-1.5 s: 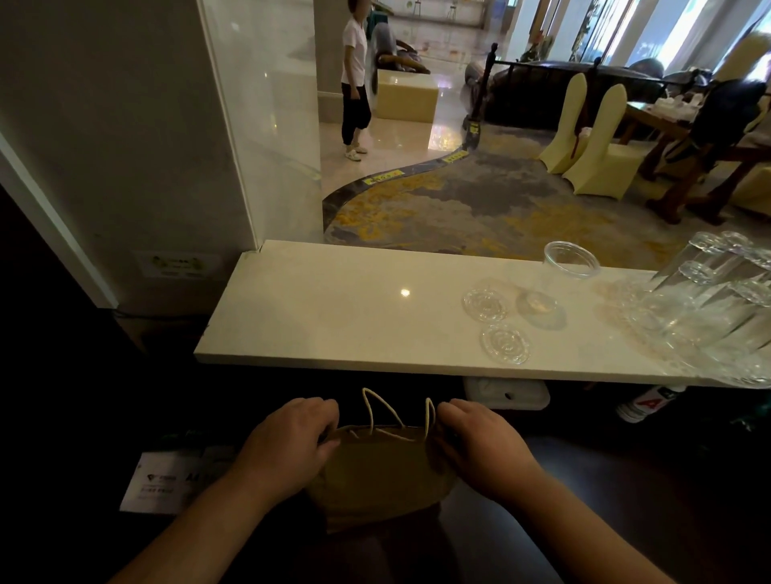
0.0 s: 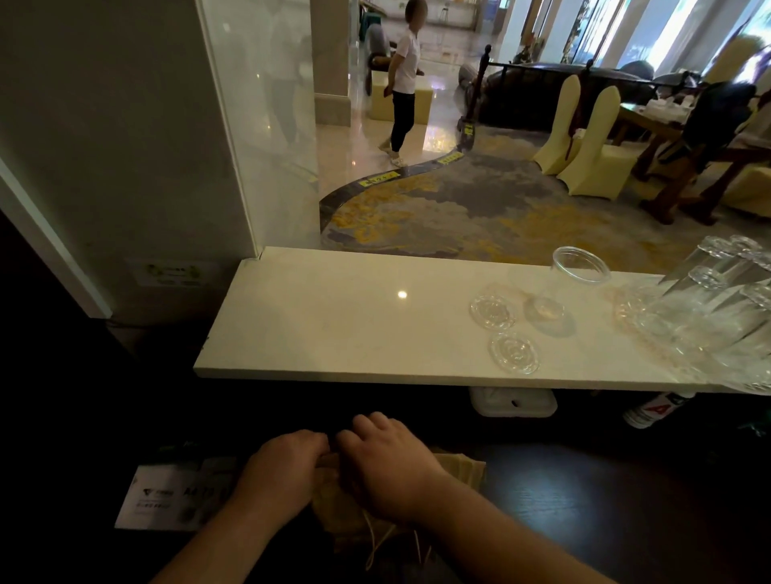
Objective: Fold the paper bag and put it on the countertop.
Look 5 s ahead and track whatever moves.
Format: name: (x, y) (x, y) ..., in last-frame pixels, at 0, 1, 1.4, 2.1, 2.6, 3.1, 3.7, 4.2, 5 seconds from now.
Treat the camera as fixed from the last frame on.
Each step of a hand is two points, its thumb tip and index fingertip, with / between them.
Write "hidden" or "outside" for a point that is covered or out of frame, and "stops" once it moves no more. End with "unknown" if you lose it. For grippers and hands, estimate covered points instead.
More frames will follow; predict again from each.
brown paper bag with handles: (392, 508) (392, 499) (400, 504) (403, 510) (417, 490) (434, 451) (444, 393) (438, 336) (423, 282)
left hand: (338, 461)/(330, 463) (342, 463)/(327, 468) (343, 476)/(335, 470) (338, 480)/(328, 482) (345, 447)/(339, 449) (357, 399)/(346, 402) (352, 339)/(338, 344) (348, 284)/(336, 288) (344, 241)/(337, 242)
right hand: (343, 469)/(341, 445) (446, 467)/(451, 458) (463, 471)/(468, 470) (477, 480)/(483, 481) (498, 460)/(507, 461) (527, 416)/(530, 416) (536, 353)/(552, 364) (527, 296)/(538, 305) (500, 247)/(503, 254)

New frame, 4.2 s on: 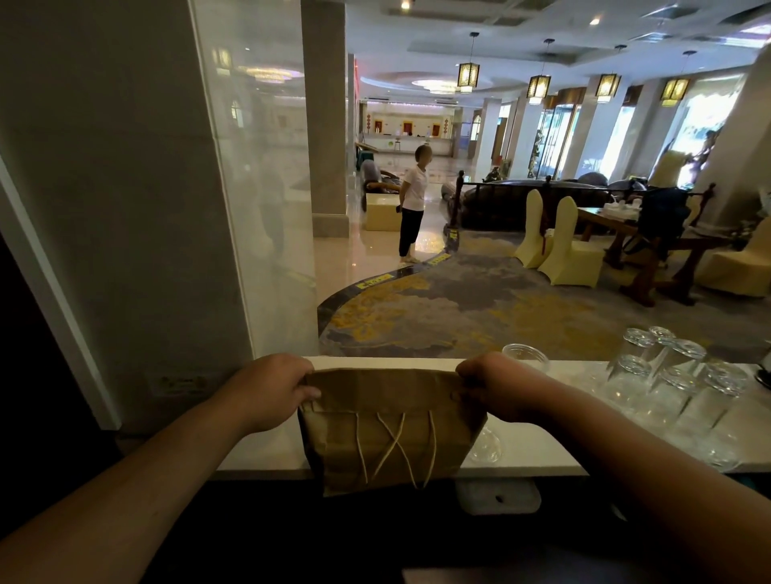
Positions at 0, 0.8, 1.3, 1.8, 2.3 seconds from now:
brown paper bag with handles: (390, 429) (381, 384) (374, 371) stops
left hand: (320, 389)/(311, 393) (320, 354)/(313, 356) (318, 346)/(311, 346) stops
right hand: (457, 392)/(467, 398) (439, 353)/(441, 358) (430, 345)/(433, 348) (427, 342)/(430, 345) (423, 343)/(424, 344)

